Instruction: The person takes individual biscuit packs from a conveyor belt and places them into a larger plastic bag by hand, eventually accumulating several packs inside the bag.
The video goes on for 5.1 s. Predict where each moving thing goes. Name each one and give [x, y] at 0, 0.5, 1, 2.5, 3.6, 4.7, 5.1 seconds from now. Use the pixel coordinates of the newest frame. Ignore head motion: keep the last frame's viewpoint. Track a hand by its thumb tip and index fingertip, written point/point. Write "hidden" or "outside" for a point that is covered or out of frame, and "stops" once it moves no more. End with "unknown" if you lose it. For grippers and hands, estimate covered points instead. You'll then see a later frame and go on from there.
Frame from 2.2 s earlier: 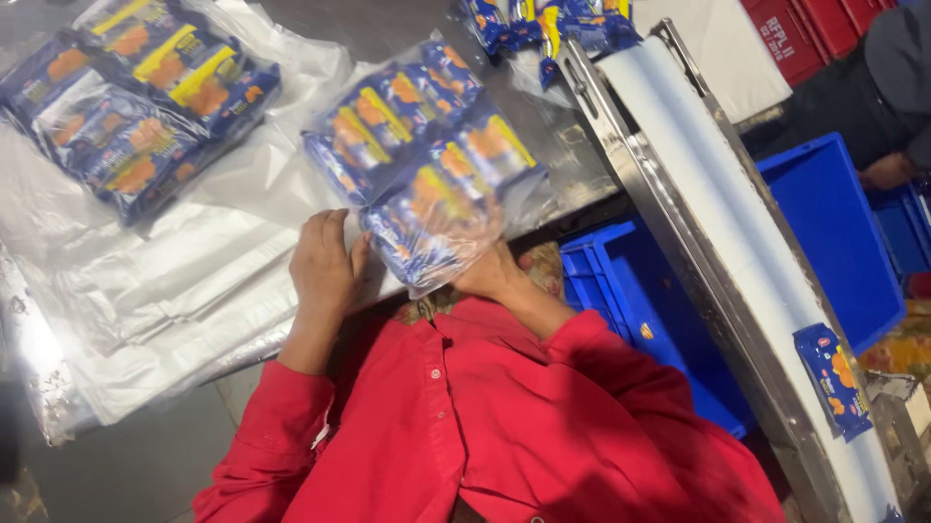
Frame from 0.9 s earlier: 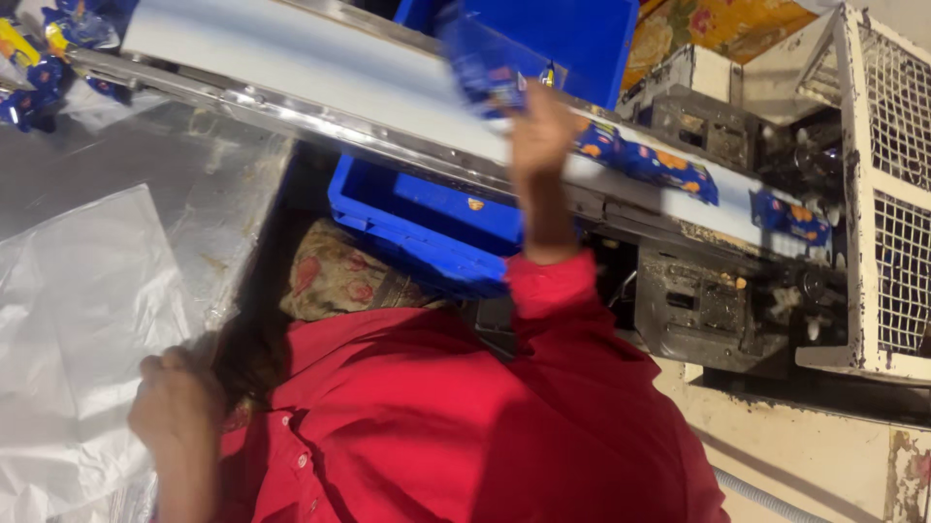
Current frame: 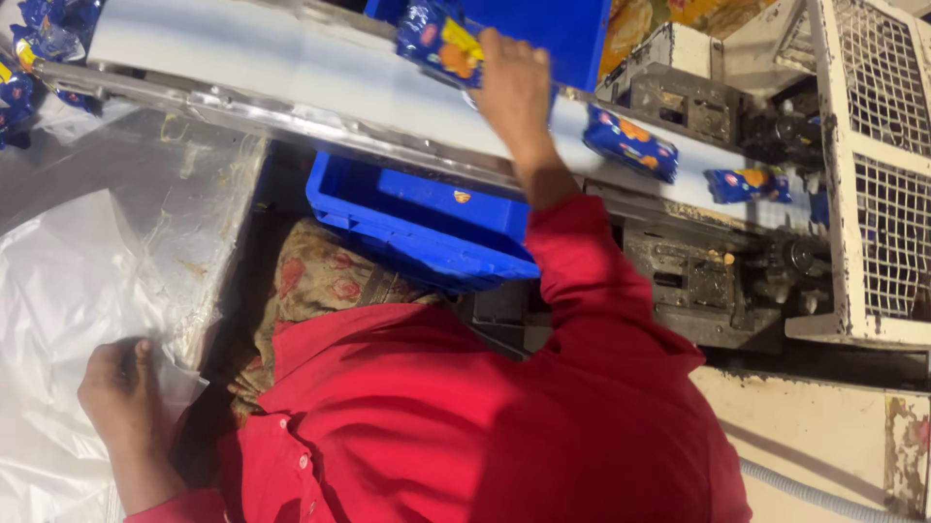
clear plastic bag: [84, 298] [75, 296] [64, 308] [147, 256] [112, 259] [39, 267] [58, 278]
bunch of blue biscuit packs: [451, 46] outside [451, 15] hidden hidden hidden hidden
pair of blue biscuit packs: [631, 142] [631, 142] [533, 131] [108, 162] outside stops
pair of blue biscuit packs: hidden hidden hidden [448, 89] [62, 246] outside outside
pair of blue biscuit packs: hidden hidden hidden hidden [551, 128] [177, 308] outside
left hand: [145, 348]/[142, 353] [159, 348]/[145, 360] [113, 355]/[110, 359] [181, 366]/[189, 357] [230, 323]/[226, 320] [66, 340]/[82, 345] [200, 369]/[190, 346]
right hand: [472, 77]/[484, 40] [489, 23]/outside [511, 175]/[523, 112] [155, 219]/[120, 170] [176, 303]/[114, 250] [276, 314]/[217, 269] [111, 351]/[24, 326]

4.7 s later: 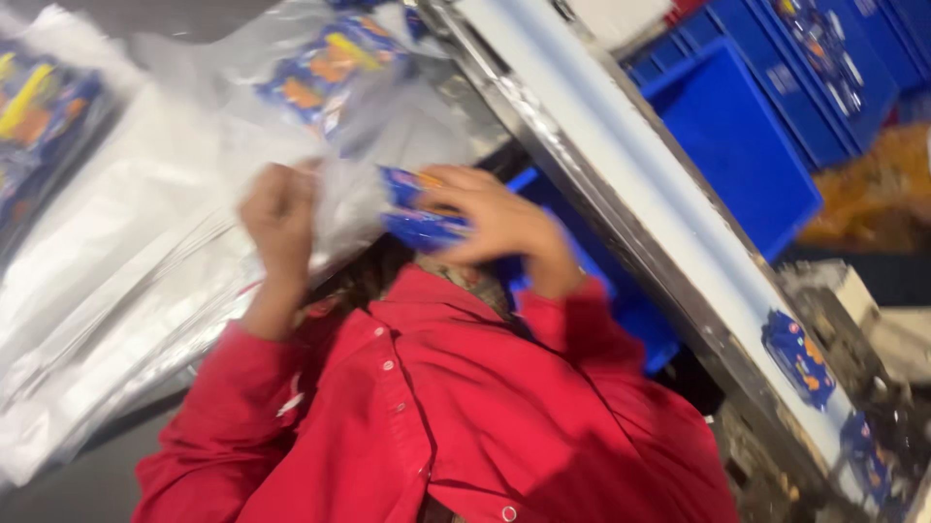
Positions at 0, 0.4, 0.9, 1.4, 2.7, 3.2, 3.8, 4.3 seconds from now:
clear plastic bag: [342, 123] [325, 135] [337, 130] [305, 101] [336, 107] [331, 110] [324, 113] [307, 99]
pair of blue biscuit packs: [425, 208] [256, 159] [265, 121] stops
pair of blue biscuit packs: [799, 357] [799, 357] [799, 357] [641, 154] [444, 91] stops
pair of blue biscuit packs: hidden hidden hidden [859, 358] [740, 257] [411, 211] [355, 138] [355, 138]
pair of blue biscuit packs: hidden hidden hidden hidden hidden [820, 339] [733, 232] [734, 231]
left hand: [316, 178]/[318, 187] [350, 257]/[360, 237] [369, 245]/[366, 238] [300, 203]/[297, 208] [334, 206]/[337, 204] [352, 202]/[354, 192] [336, 217]/[335, 217] [322, 192]/[324, 197]
right hand: [440, 256]/[429, 200] [293, 203]/[267, 149] [319, 160]/[326, 98] [601, 177]/[640, 136] [683, 273]/[735, 242] [434, 247]/[423, 205] [703, 249]/[750, 216] [689, 273]/[735, 235]

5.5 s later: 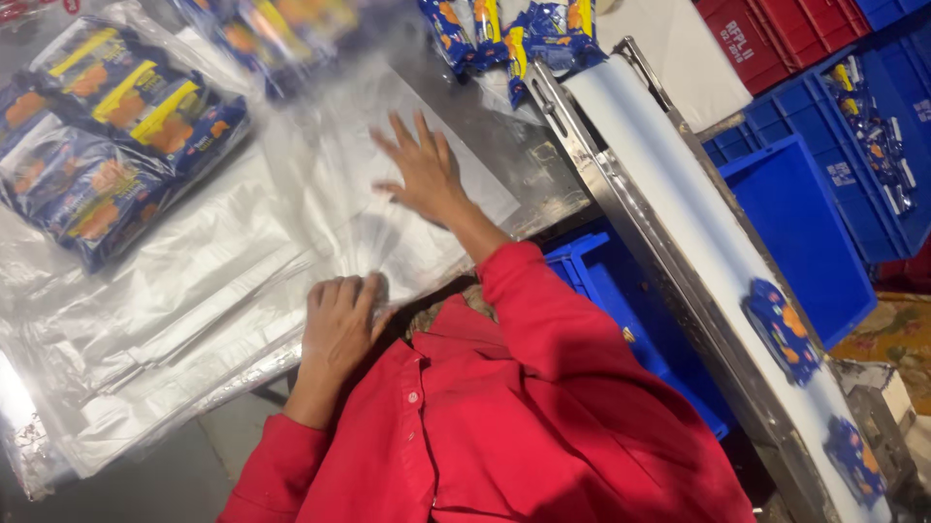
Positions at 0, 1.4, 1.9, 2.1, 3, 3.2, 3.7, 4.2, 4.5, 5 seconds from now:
clear plastic bag: [400, 189] [387, 194] [393, 202] [384, 209] [393, 190] [382, 183] [396, 178] [379, 153] [375, 159] [378, 173]
pair of blue biscuit packs: [781, 331] [420, 280] [436, 152] [430, 155] [409, 111] stops
pair of blue biscuit packs: hidden [746, 303] [746, 303] [746, 303] [655, 195] [471, 270] [348, 139] stops
pair of blue biscuit packs: hidden hidden hidden hidden [790, 361] [790, 361] [790, 361] [739, 252] [426, 244] [310, 195]
left hand: [390, 307]/[374, 276] [395, 240]/[404, 240] [356, 309]/[355, 289] [310, 283]/[306, 282] [330, 224]/[343, 232] [361, 234]/[359, 234] [373, 252]/[363, 223] [328, 207]/[330, 208] [381, 230]/[378, 225] [396, 298]/[402, 287]
right hand: [384, 195]/[384, 141] [436, 313]/[423, 262] [395, 196]/[409, 150] [405, 190]/[417, 150] [619, 246]/[648, 200] [489, 290]/[477, 239] [563, 202]/[581, 177] [660, 282]/[696, 244] [421, 251]/[401, 197] [323, 211]/[305, 168]

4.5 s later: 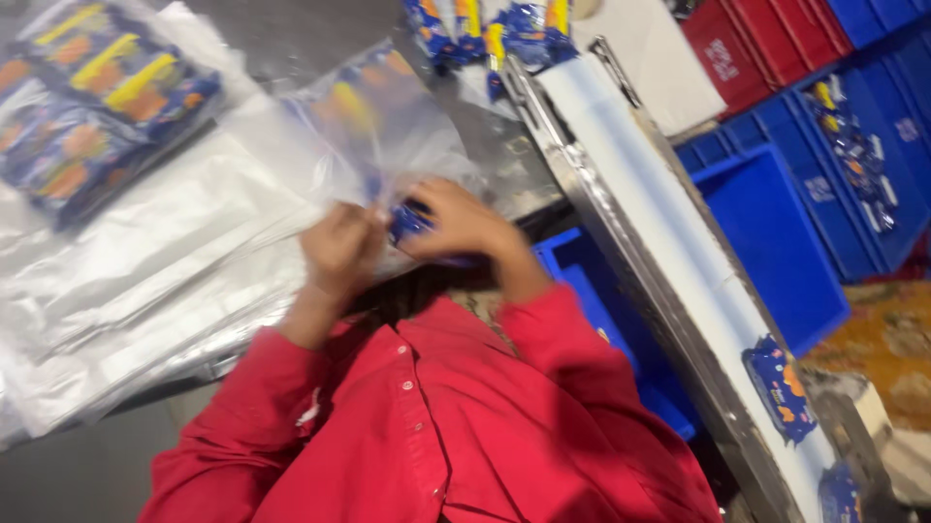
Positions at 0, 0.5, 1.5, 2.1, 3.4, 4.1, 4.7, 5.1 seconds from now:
clear plastic bag: [371, 145] [372, 162] [388, 149] [403, 140] [401, 137] [407, 134] [395, 156] outside
pair of blue biscuit packs: [415, 222] [307, 177] [319, 142] [319, 142] [319, 142] [319, 142] [319, 142] hidden
pair of blue biscuit packs: [780, 388] [780, 388] [671, 185] [475, 132] [475, 132] [475, 132] [475, 132] hidden
pair of blue biscuit packs: hidden hidden hidden hidden [763, 310] [676, 283] [378, 216] hidden
left hand: [374, 213]/[371, 208] [388, 284]/[394, 274] [347, 226]/[347, 230] [409, 240]/[403, 236] [403, 239]/[396, 238] [406, 208]/[406, 212] [420, 291]/[415, 269] [232, 261]/[225, 245]
right hand: [414, 238]/[395, 185] [319, 198]/[303, 155] [627, 214]/[670, 181] [488, 209]/[484, 190] [654, 247]/[678, 223] [635, 323]/[668, 278] [416, 254]/[419, 216] [381, 143]/[386, 85]

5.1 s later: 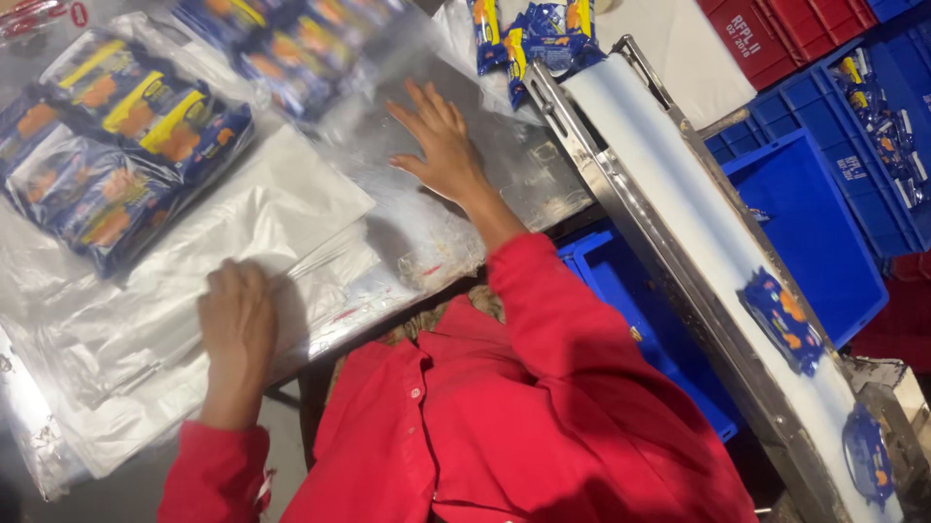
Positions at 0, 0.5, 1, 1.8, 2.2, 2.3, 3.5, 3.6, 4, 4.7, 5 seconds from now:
clear plastic bag: [255, 232] [250, 197] [247, 218] [283, 232] [363, 241] [379, 246] [435, 165] [428, 171] [434, 187] [390, 184] [396, 178]
pair of blue biscuit packs: [781, 320] [698, 209] [731, 243] [264, 211] [398, 186] [433, 179] [422, 111] stops
pair of blue biscuit packs: hidden hidden hidden hidden hidden hidden [694, 267] [523, 273] [388, 176] [353, 154] [353, 154]
blue biscuit pack: hidden hidden hidden hidden hidden hidden outside outside outside [916, 317] hidden
blue biscuit pack: hidden hidden hidden hidden hidden hidden outside outside outside [874, 354] [836, 279]
left hand: [258, 288]/[251, 272] [213, 247]/[203, 254] [211, 228]/[200, 227] [241, 248]/[237, 261] [287, 295]/[279, 295] [375, 329]/[377, 332] [380, 216]/[388, 222] [381, 206]/[384, 209] [421, 267]/[415, 247] [359, 245]/[354, 226] [358, 239]/[353, 222]
right hand: [397, 166]/[401, 110] [663, 235]/[713, 198] [681, 275]/[721, 239] [266, 246]/[257, 198] [403, 211]/[407, 167] [429, 208]/[442, 161] [663, 312]/[691, 262] [549, 315]/[538, 268] [425, 237]/[425, 190] [792, 301]/[810, 300] [717, 284]/[748, 262]

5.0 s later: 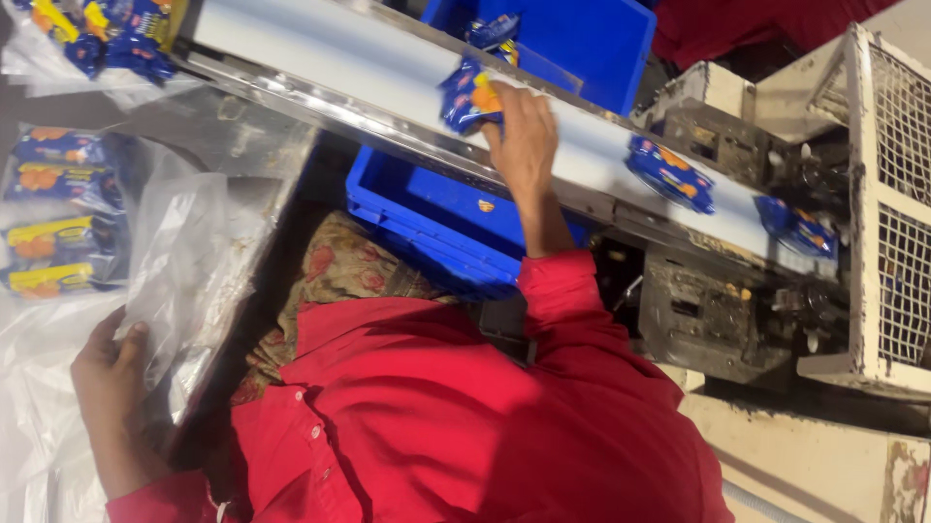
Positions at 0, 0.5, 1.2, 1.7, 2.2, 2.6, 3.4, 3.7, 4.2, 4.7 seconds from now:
clear plastic bag: [124, 240] [128, 243] [119, 238] [92, 265] stops
blue biscuit pack: [470, 99] [594, 54] hidden hidden hidden hidden hidden hidden hidden hidden
blue biscuit pack: [669, 174] [669, 174] [482, 134] [412, 158] outside outside outside outside outside [191, 495]
blue biscuit pack: [796, 227] [796, 227] [796, 227] [452, 85] [196, 335] [219, 362] [238, 414] [238, 412] [257, 406] [438, 48]
left hand: [140, 327]/[125, 312] [142, 330]/[129, 319] [129, 331]/[114, 317] [130, 324]/[73, 311] [290, 295]/[280, 287] [298, 321]/[302, 311] [268, 363]/[295, 326] [276, 365]/[292, 332] [309, 360]/[306, 333] [320, 444]/[312, 358]
right hand: [492, 127]/[499, 88] [579, 71]/[614, 26] [478, 155]/[485, 100] [463, 162]/[454, 110] [325, 301]/[305, 294] [321, 356]/[317, 328] [331, 383]/[311, 329] [329, 379]/[318, 332] [333, 374]/[323, 336] [474, 131]/[489, 87]

